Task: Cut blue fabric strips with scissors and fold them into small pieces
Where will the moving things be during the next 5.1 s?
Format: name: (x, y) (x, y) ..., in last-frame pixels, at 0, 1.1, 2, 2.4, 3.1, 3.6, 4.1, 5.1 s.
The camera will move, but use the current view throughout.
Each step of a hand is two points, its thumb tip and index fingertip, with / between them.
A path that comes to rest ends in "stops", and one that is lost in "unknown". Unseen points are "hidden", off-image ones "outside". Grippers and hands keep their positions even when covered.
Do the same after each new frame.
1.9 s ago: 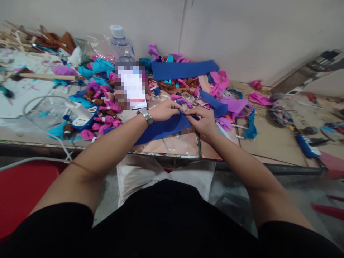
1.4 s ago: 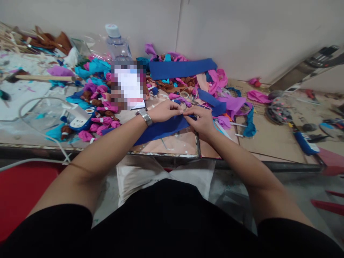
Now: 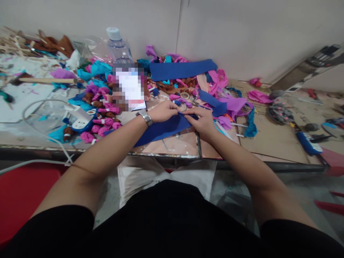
left hand: (178, 113)/(179, 117) (183, 113)/(178, 118) stops

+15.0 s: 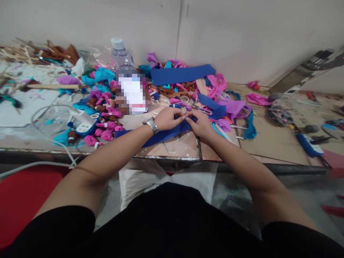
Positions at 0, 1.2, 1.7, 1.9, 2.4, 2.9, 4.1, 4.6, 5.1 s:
left hand: (185, 118)/(182, 121) (185, 120)/(184, 121) (186, 121)/(184, 121) (185, 120)/(183, 121) (185, 120)/(181, 121) (184, 118)/(181, 120) (181, 122)/(174, 124) (178, 121)/(180, 123) (177, 120)/(181, 122)

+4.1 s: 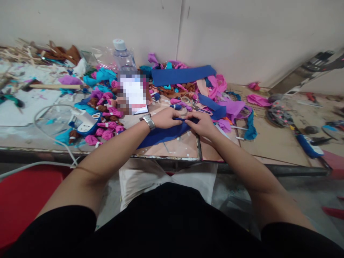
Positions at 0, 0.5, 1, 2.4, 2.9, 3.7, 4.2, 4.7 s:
left hand: (182, 123)/(175, 124) (178, 121)/(180, 124) (178, 121)/(182, 123) (182, 113)/(177, 119) (182, 121)/(182, 121) (183, 120)/(176, 123) (184, 119)/(182, 120) (182, 120)/(185, 120)

